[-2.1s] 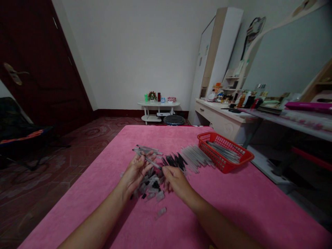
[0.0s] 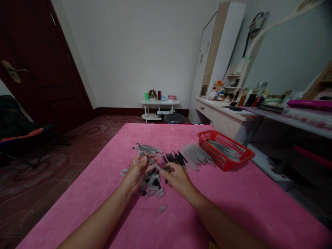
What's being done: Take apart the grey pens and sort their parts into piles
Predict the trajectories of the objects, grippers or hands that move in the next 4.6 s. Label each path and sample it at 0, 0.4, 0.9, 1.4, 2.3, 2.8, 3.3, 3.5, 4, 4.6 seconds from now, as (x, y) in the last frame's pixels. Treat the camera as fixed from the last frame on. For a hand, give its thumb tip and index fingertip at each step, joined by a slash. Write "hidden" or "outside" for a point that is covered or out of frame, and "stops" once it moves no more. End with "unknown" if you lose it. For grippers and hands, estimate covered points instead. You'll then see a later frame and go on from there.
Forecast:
grey pen: (156, 165) (154, 165) (149, 162) (131, 151) (165, 155) (200, 149) hidden hidden hidden hidden
grey pen: hidden hidden hidden hidden hidden hidden hidden hidden (152, 153) (156, 163)
left hand: (150, 157)/(147, 155) (151, 158)/(149, 156) (147, 154)/(146, 155) (131, 147)/(131, 148) (153, 156)/(150, 152) (149, 156)/(147, 152) (146, 155)/(144, 151) (144, 154)/(142, 151) (145, 154)/(144, 152) (152, 156)/(153, 153)
right hand: (161, 171)/(161, 175) (162, 177)/(164, 177) (159, 183)/(162, 180) (181, 171)/(182, 173) (174, 164)/(172, 161) (205, 152)/(205, 151) (187, 155)/(186, 155) (169, 159)/(167, 158) (162, 154)/(159, 153) (159, 167)/(161, 170)

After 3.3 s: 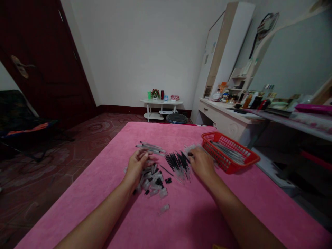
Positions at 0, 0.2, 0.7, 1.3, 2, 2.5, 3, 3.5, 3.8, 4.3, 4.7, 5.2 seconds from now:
grey pen: hidden hidden (155, 153) (160, 163) (143, 149) (161, 165) (160, 165) (160, 166) (160, 166) (160, 166) (161, 167) (159, 163)
left hand: (150, 153)/(148, 150) (148, 153)/(146, 149) (149, 153)/(148, 151) (156, 155)/(157, 153) (146, 150)/(147, 149) (152, 164)/(158, 161) (153, 166)/(158, 163) (152, 166)/(158, 163) (152, 165)/(157, 163) (152, 166)/(158, 164) (152, 167)/(158, 165) (147, 166)/(156, 161)
right hand: (190, 156)/(189, 156) (172, 159)/(170, 158) (165, 154)/(162, 152) (163, 166)/(164, 169) (156, 184)/(157, 182) (171, 158)/(171, 168) (168, 166)/(169, 167) (168, 166)/(169, 167) (168, 167)/(169, 166) (168, 168)/(169, 167) (169, 168)/(169, 170) (176, 164)/(173, 163)

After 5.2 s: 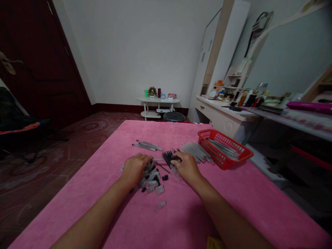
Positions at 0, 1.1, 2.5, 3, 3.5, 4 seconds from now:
grey pen: (156, 160) (158, 159) (129, 143) (131, 143) stops
left hand: (143, 164)/(153, 159) (149, 158)/(157, 152) (136, 144)/(138, 145) (139, 145)/(141, 146) stops
right hand: (173, 162)/(170, 160) (164, 162)/(166, 164) (204, 149)/(204, 147) (205, 150)/(206, 148) (204, 150)/(206, 150) (203, 151)/(204, 150)

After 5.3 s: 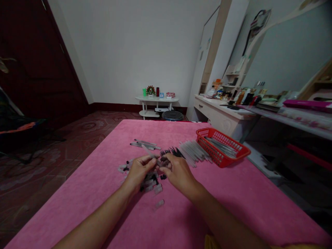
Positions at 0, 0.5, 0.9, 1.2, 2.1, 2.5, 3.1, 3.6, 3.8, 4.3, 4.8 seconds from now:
grey pen: (154, 158) (196, 145) hidden hidden hidden hidden hidden hidden hidden hidden hidden
grey pen: hidden hidden (148, 144) (149, 144) (143, 152) (147, 160) (135, 148) (134, 146) (140, 145) (154, 157) (154, 159)
left hand: (158, 159)/(160, 156) (154, 156)/(155, 152) (149, 154)/(151, 152) (149, 154)/(151, 153) (146, 150)/(149, 150) (143, 149)/(144, 152) (139, 147)/(140, 147) (140, 147)/(140, 148) (145, 150)/(146, 148) (149, 161)/(153, 158) (146, 162)/(152, 159)
right hand: (161, 168)/(159, 162) (198, 147)/(199, 143) (178, 157)/(178, 154) (162, 153)/(159, 148) (152, 162)/(151, 170) (154, 168)/(156, 174) (162, 164)/(164, 165) (148, 172)/(147, 169) (154, 163)/(152, 163) (165, 151)/(168, 162) (164, 157)/(164, 163)

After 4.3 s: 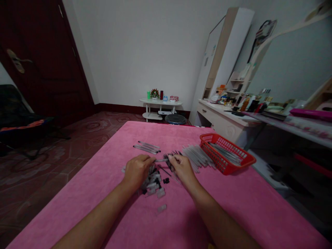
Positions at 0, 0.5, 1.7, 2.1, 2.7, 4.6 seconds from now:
grey pen: (159, 160) (159, 162) (160, 162) (160, 163) (160, 163) (157, 153)
left hand: (152, 164)/(156, 161) (150, 164)/(156, 162) (150, 163)/(155, 162) (150, 164)/(155, 162) (150, 164)/(154, 163) (155, 158)/(156, 150)
right hand: (169, 155)/(171, 166) (168, 161)/(167, 166) (168, 161)/(167, 166) (167, 163)/(167, 166) (168, 164)/(167, 166) (165, 161)/(165, 164)

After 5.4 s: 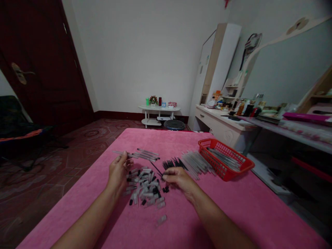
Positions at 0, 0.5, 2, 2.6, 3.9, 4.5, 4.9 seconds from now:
grey pen: (124, 155) (129, 156) (204, 159) hidden hidden hidden hidden
grey pen: (143, 157) (143, 157) (143, 157) (144, 157) (157, 178) (139, 166) (141, 162)
black pen refill: (157, 169) (186, 159) hidden hidden hidden hidden hidden
left hand: (129, 153)/(129, 155) (134, 155)/(134, 157) (153, 165)/(153, 162) (146, 161)/(149, 157) (157, 174)/(159, 173) (143, 161)/(141, 170) (138, 157)/(138, 155)
right hand: (163, 176)/(163, 178) (190, 165)/(188, 164) (205, 162)/(209, 162) (193, 161)/(195, 162) (161, 176)/(164, 182) (170, 172)/(168, 170) (160, 183)/(158, 181)

